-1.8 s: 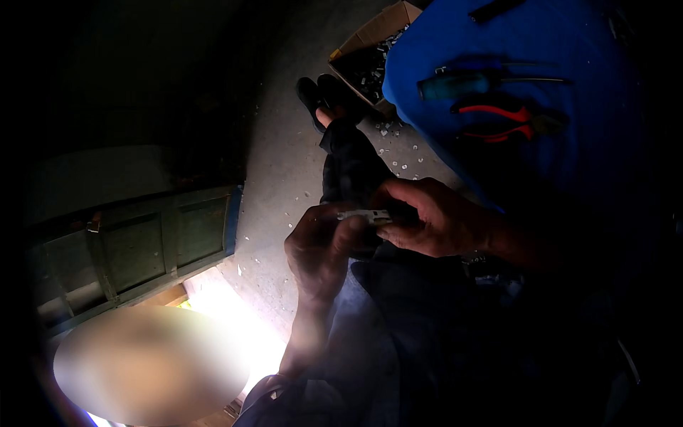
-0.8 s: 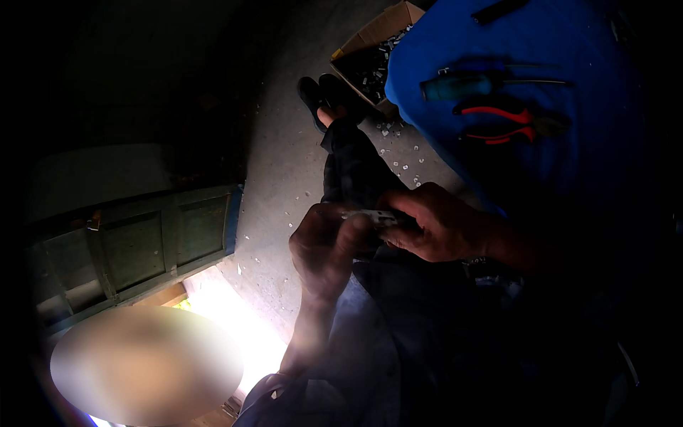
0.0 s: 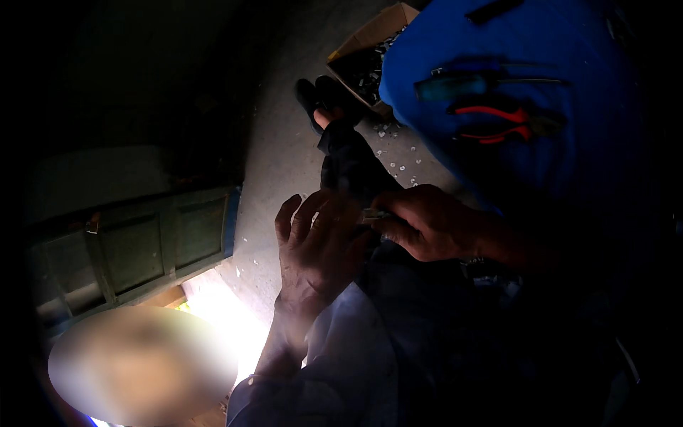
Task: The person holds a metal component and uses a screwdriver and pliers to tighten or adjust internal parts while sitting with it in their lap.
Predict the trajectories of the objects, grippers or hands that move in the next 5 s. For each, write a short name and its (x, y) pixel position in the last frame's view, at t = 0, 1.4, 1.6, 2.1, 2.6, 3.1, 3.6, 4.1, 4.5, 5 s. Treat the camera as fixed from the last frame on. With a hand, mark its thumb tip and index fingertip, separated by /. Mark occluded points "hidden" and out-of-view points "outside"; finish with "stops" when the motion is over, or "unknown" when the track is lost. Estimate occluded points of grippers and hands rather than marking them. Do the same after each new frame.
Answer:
two-pronged metal component: (377, 215) (387, 218) (383, 228) (373, 240) (381, 234) (384, 225) (387, 214) (390, 210) (371, 200) (376, 207)
small white metal insert: hidden hidden hidden hidden hidden hidden (377, 218) (381, 212) (360, 212) (335, 210)
left hand: (359, 231)/(353, 203) (367, 234)/(366, 234) (371, 241)/(367, 240) (366, 251)/(354, 255) (369, 248)/(364, 244) (373, 239)/(366, 240) (378, 229)/(371, 228) (384, 227)/(374, 224) (369, 224)/(365, 228) (343, 217)/(347, 227)
right hand: (376, 228)/(377, 220) (393, 233)/(396, 215) (391, 236)/(392, 220) (382, 249)/(386, 234) (386, 239)/(388, 228) (386, 233)/(392, 222) (386, 221)/(393, 213) (385, 217)/(392, 208) (364, 208)/(375, 202) (373, 215)/(375, 202)

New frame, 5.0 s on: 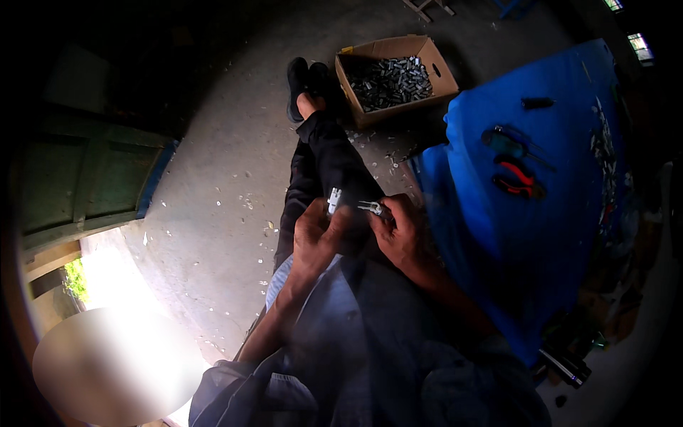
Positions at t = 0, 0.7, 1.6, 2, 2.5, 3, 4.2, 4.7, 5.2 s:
two-pronged metal component: (377, 208) (379, 226) (390, 228) (402, 226) (456, 200) (475, 190) (469, 193) (468, 176) (470, 172)
small white metal insert: (334, 200) (341, 216) (347, 215) (355, 208) (348, 190) (325, 195) (364, 171) (312, 189) (304, 189)
left hand: (344, 210)/(339, 221) (357, 224)/(356, 222) (366, 224)/(366, 226) (374, 214)/(378, 220) (357, 205)/(360, 199) (333, 201)/(328, 213) (368, 185)/(364, 194) (319, 199)/(324, 214) (309, 200)/(317, 215)
right hand: (369, 215)/(379, 203) (371, 233)/(381, 214) (381, 238)/(393, 221) (393, 233)/(409, 218) (442, 209)/(458, 194) (463, 203)/(478, 186) (459, 200)/(471, 191) (460, 184)/(470, 177) (464, 178)/(471, 171)

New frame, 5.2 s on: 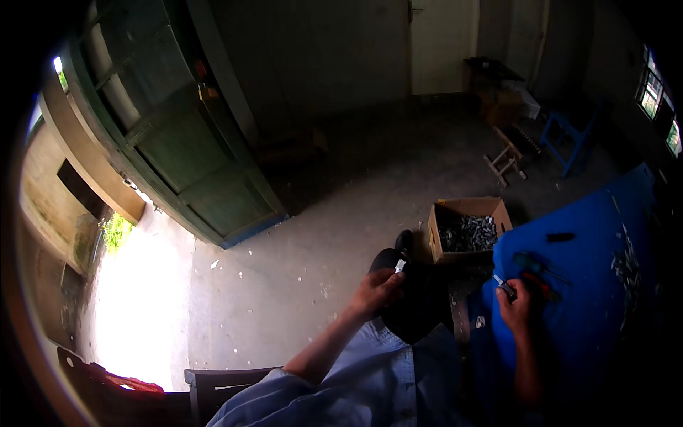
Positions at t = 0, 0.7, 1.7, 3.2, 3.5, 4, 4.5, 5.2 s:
two-pronged metal component: (505, 286) (507, 299) (486, 282) (474, 371) (472, 371) (474, 369) (474, 371) (480, 378)
small white metal insert: (400, 267) (426, 281) (476, 238) (487, 335) (512, 290) hidden hidden hidden
blue-handled screwdriver: (541, 260) (541, 260) (541, 260) (541, 260) (541, 260) (541, 260) (541, 260) (533, 238)
left hand: (401, 273)/(400, 287) (424, 288)/(425, 297) (476, 246)/(477, 248) (499, 345)/(506, 336) (519, 300)/(526, 288) (530, 254)/(533, 244) (537, 255)/(536, 247) (532, 240)/(528, 236)
right hand: (500, 290)/(506, 286) (499, 301)/(507, 297) (480, 288)/(492, 289) (475, 365)/(477, 368) (472, 365)/(473, 370) (471, 366)/(473, 365) (473, 367)/(475, 365) (478, 378)/(480, 375)

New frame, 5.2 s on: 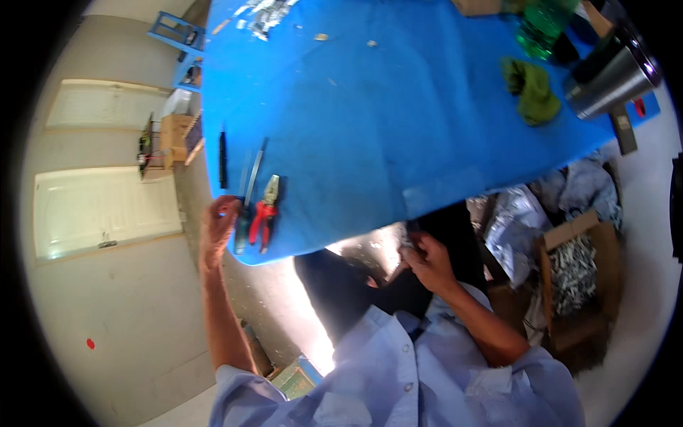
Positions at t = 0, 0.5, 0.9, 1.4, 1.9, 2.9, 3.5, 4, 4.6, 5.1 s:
two-pronged metal component: (408, 241) (427, 251) (428, 288) (435, 335) (451, 346) (452, 333) (439, 308) (433, 294) (451, 192) (454, 195)
blue-handled screwdriver: (232, 205) (204, 218) (354, 346) (377, 368) (384, 379) (353, 339) (363, 353) (358, 340) (349, 328) (356, 328)
left hand: (236, 202)/(236, 201) (194, 205)/(204, 200) (349, 341)/(353, 328) (374, 364)/(370, 352) (381, 371)/(377, 358) (362, 332)/(359, 321) (364, 346)/(359, 334) (359, 336)/(356, 324) (351, 323)/(350, 313) (355, 324)/(356, 314)
right hand: (404, 249)/(404, 240) (420, 264)/(422, 249) (417, 295)/(424, 278) (426, 337)/(436, 325) (440, 348)/(456, 338) (441, 331)/(453, 327) (433, 318)/(438, 299) (425, 304)/(434, 287) (448, 199)/(455, 188) (452, 198)/(465, 190)

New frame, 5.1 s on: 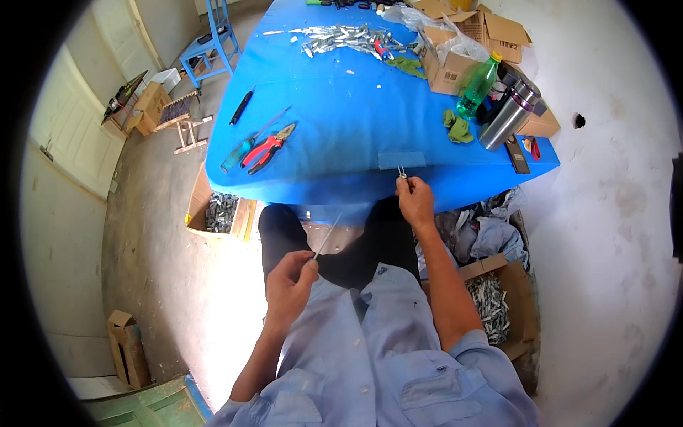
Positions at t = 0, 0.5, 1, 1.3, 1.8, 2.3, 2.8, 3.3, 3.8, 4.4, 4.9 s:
two-pronged metal component: (403, 176) (407, 169) (408, 172) (392, 198) (400, 219) (396, 224) (395, 226) (384, 232) (380, 232) (385, 234) (384, 236)
blue-handled screwdriver: (315, 258) (319, 257) (317, 257) (318, 259) (327, 268) (330, 272) (335, 275) (317, 276) (321, 283) stops
left hand: (312, 260)/(312, 255) (313, 263)/(313, 257) (314, 263)/(314, 258) (316, 263)/(315, 258) (329, 274)/(324, 261) (332, 279)/(328, 264) (337, 280)/(332, 265) (323, 280)/(319, 265) (324, 287)/(321, 272) stops
right hand: (403, 175)/(410, 177) (405, 175)/(413, 175) (402, 179)/(406, 181) (397, 194)/(384, 200) (413, 211)/(383, 210) (411, 215)/(382, 208) (406, 219)/(380, 208) (392, 228)/(371, 222) (374, 242)/(373, 224) (374, 244)/(379, 223) (372, 247)/(377, 227)

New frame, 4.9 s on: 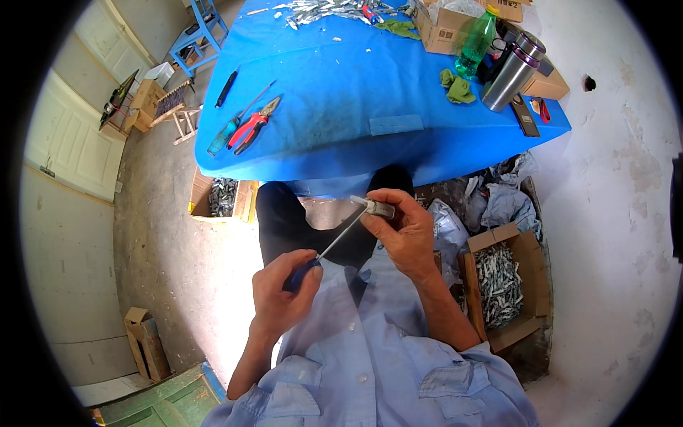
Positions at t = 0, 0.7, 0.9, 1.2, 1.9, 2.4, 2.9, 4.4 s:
two-pronged metal component: (377, 208) (374, 189) (369, 179) (372, 165) (389, 139) (398, 132) (403, 130) (364, 175)
blue-handled screwdriver: (314, 263) (288, 242) (279, 222) (285, 191) (310, 123) (315, 109) stops
left hand: (315, 270)/(310, 253) (292, 249)/(285, 235) (283, 229)/(278, 218) (289, 200)/(284, 190) (308, 139)/(301, 125) (308, 124)/(304, 111) (280, 132)/(274, 121) (222, 145)/(215, 139)
right hand: (364, 220)/(369, 198) (359, 197)/(369, 181) (356, 187)/(367, 173) (360, 172)/(370, 158) (385, 143)/(392, 128) (397, 135)/(402, 123) (393, 133)/(405, 124) (374, 171)/(352, 167)

